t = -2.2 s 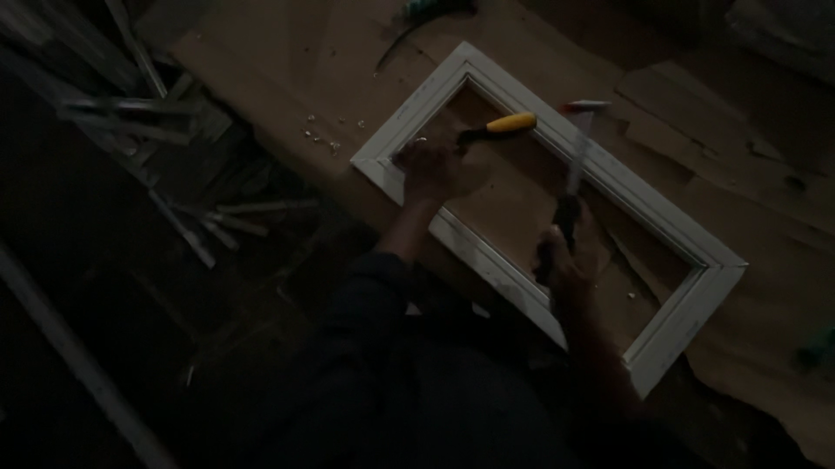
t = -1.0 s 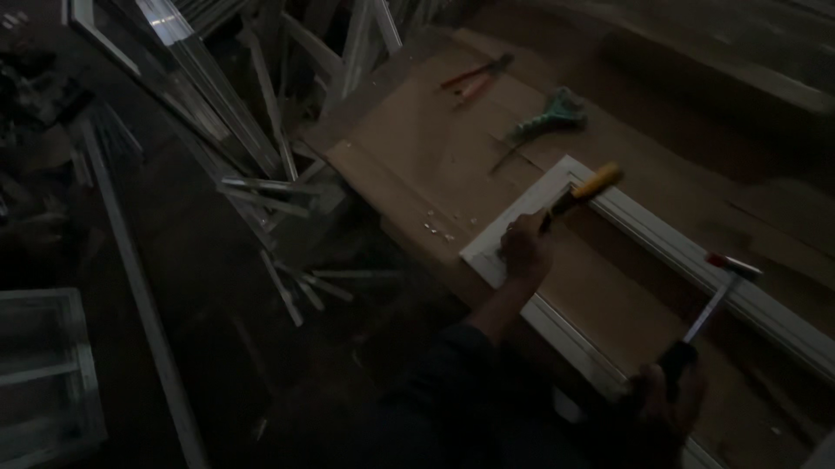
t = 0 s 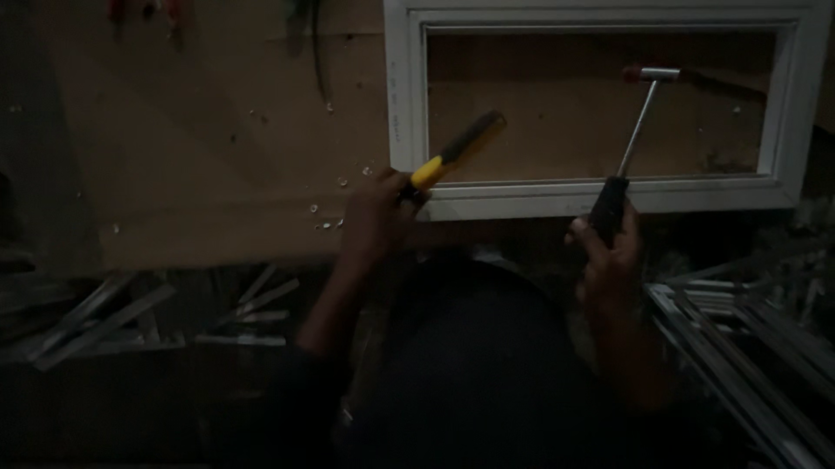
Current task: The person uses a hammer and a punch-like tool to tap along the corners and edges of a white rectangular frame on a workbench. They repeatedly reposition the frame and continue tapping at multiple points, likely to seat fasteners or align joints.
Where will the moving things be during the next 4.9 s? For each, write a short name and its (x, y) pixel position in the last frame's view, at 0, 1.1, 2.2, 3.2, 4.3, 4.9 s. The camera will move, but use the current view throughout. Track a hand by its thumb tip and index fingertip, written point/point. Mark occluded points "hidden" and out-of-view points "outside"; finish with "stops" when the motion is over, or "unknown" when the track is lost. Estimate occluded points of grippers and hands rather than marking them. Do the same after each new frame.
small hammer with red tip and black grip: (625, 167) (607, 151) (676, 158) (656, 215) (615, 221) (612, 212)
chisel with yellow and black handle: (423, 181) (339, 175) (571, 116) (569, 147) (529, 117) (533, 112)
white rectangular window frame: (600, 104) (600, 104) (685, 52) stops
left hand: (420, 198)/(418, 185) (342, 198)/(327, 193) (558, 126)/(576, 101) (575, 162)/(588, 136) (531, 126)/(541, 104) (539, 123)/(547, 101)
right hand: (579, 227)/(604, 195) (585, 204)/(603, 174) (637, 204)/(650, 173) (615, 265)/(632, 242) (592, 268)/(603, 238) (590, 260)/(602, 237)

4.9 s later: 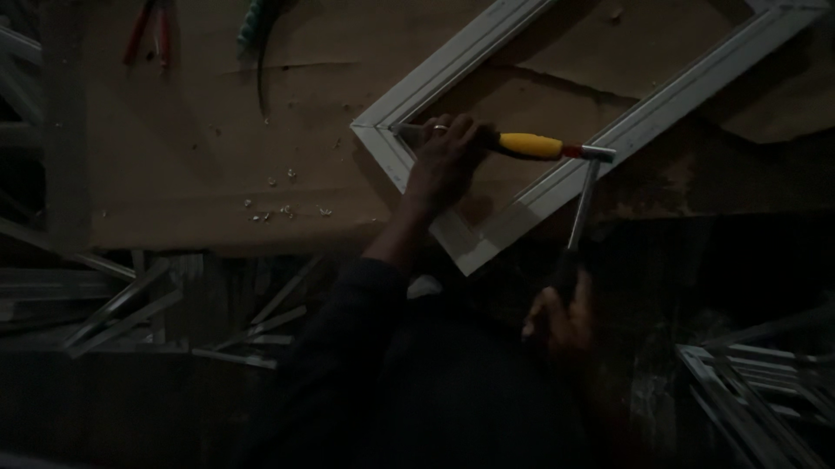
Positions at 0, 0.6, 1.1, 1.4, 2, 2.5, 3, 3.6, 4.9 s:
small hammer with red tip and black grip: (575, 240) (561, 236) (608, 239) (576, 234) (600, 231) (587, 232) (582, 234) (579, 236) (620, 237)
right hand: (549, 287)/(570, 267) (540, 285)/(569, 261) (558, 282)/(591, 261) (544, 283)/(573, 258) (566, 272)/(587, 251) (557, 274)/(578, 250) (551, 279)/(574, 255) (550, 278)/(569, 251) (562, 294)/(588, 279)

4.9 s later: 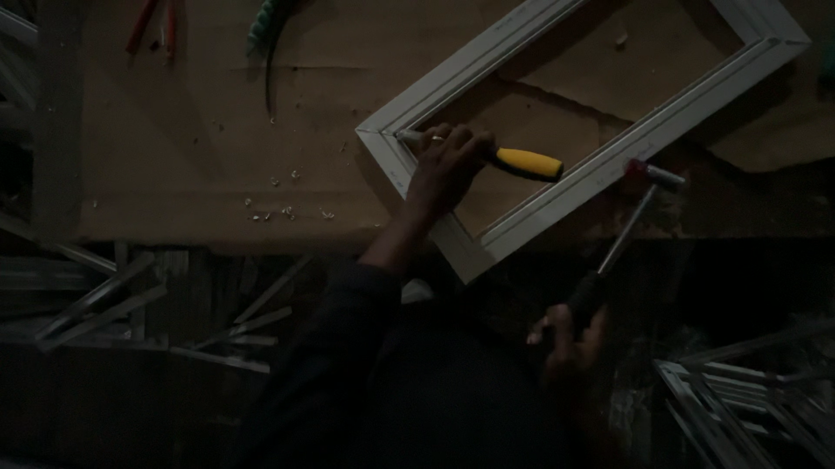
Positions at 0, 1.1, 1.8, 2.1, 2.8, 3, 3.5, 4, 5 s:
small hammer with red tip and black grip: (612, 254) (576, 250) (612, 247) (590, 245) (600, 249) (585, 247) (586, 242) (588, 206) (519, 156)
chisel with yellow and black handle: (480, 152) (474, 148) (476, 155) (473, 151) (469, 148) (457, 142) (473, 146) (365, 98) (367, 121)
left hand: (484, 157)/(491, 141) (486, 161)/(481, 141) (489, 165)/(489, 146) (489, 162)/(489, 145) (478, 152)/(479, 142) (468, 145)/(478, 131) (480, 151)/(490, 133) (374, 113)/(370, 101) (368, 123)/(365, 120)
right hand: (554, 307)/(578, 294) (537, 299)/(553, 283) (558, 289)/(579, 278) (553, 291)/(584, 284) (552, 287)/(576, 269) (546, 288)/(567, 267) (544, 289)/(566, 264) (527, 270)/(570, 234) (485, 215)/(509, 181)

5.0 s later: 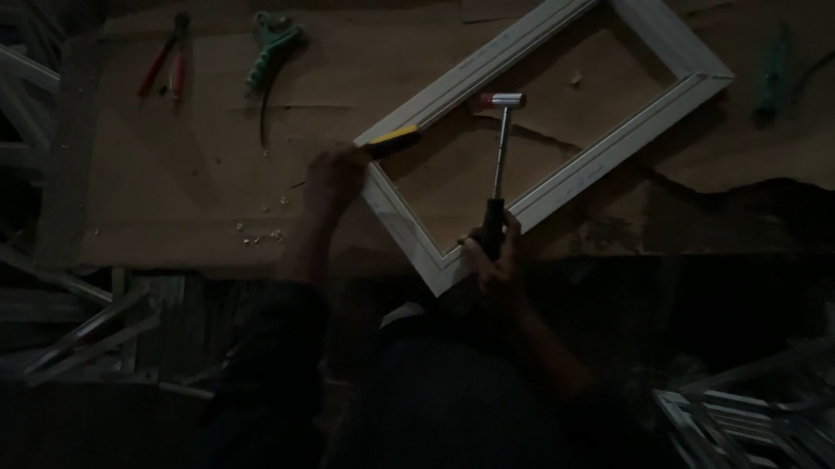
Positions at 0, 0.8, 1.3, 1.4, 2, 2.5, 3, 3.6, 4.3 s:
small hammer with red tip and black grip: (498, 185) (514, 188) (522, 187) (537, 190) (549, 190) (551, 193) (554, 252) (540, 258) (573, 269)
chisel with yellow and black handle: (357, 155) (369, 156) (395, 151) (438, 173) (459, 176) (457, 172) (458, 171) (455, 173) (444, 167)
left hand: (358, 156)/(355, 154) (377, 161)/(373, 151) (405, 159)/(407, 135) (444, 180)/(459, 164) (463, 183)/(479, 161) (462, 182)/(463, 157) (463, 185)/(461, 160) (462, 182)/(461, 164) (454, 175)/(452, 159)
right hand: (469, 240)/(490, 208) (480, 245)/(503, 214) (489, 242)/(513, 212) (493, 242)/(521, 211) (504, 243)/(532, 216) (516, 260)/(541, 238) (535, 305)/(532, 293) (513, 311)/(524, 294) (527, 300)/(537, 293)

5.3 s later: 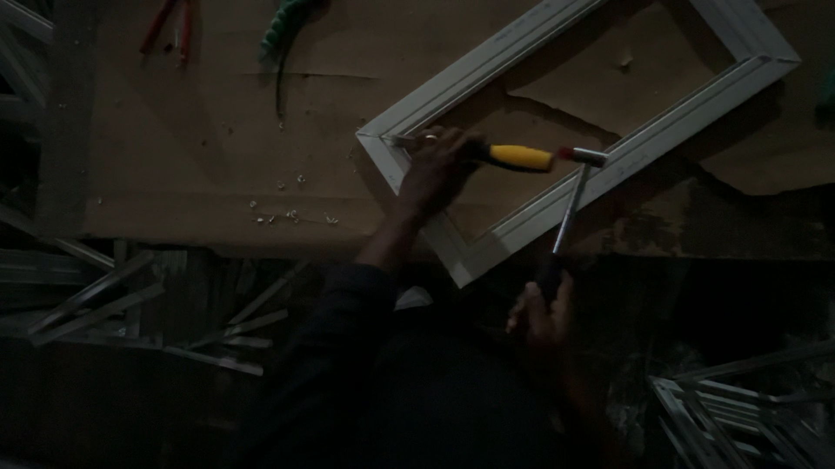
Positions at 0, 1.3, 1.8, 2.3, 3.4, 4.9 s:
small hammer with red tip and black grip: (560, 242) (558, 261) (579, 252) (575, 248) (585, 258) (556, 254)
chisel with yellow and black handle: (472, 151) (473, 154) (474, 150) (472, 151) (465, 149) (453, 136)
left hand: (480, 162)/(482, 137) (479, 164)/(481, 141) (481, 163)/(480, 135) (476, 162)/(477, 134) (471, 161)/(471, 136) (462, 148)/(461, 120)
right hand: (542, 287)/(546, 280) (531, 303)/(541, 283) (538, 297)/(555, 280) (530, 292)/(546, 269) (537, 282)/(533, 287) (530, 294)/(534, 279)

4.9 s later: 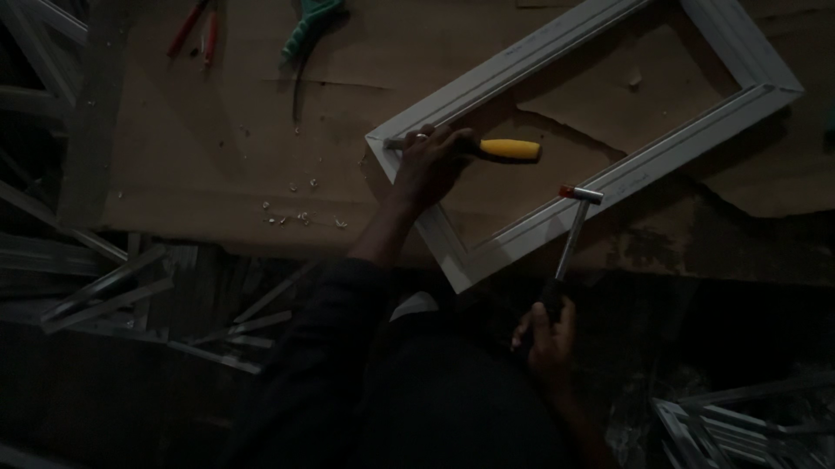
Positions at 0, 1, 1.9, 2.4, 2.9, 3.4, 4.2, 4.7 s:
small hammer with red tip and black grip: (561, 268) (562, 270) (570, 252) (554, 259) (561, 258) (568, 245) (542, 248) (575, 250)
right hand: (534, 307)/(538, 292) (534, 305)/(536, 297) (530, 285)/(542, 265) (529, 290)/(538, 278) (532, 293)/(538, 279) (536, 287)/(547, 270) (523, 288)/(529, 274) (525, 292)/(537, 279)

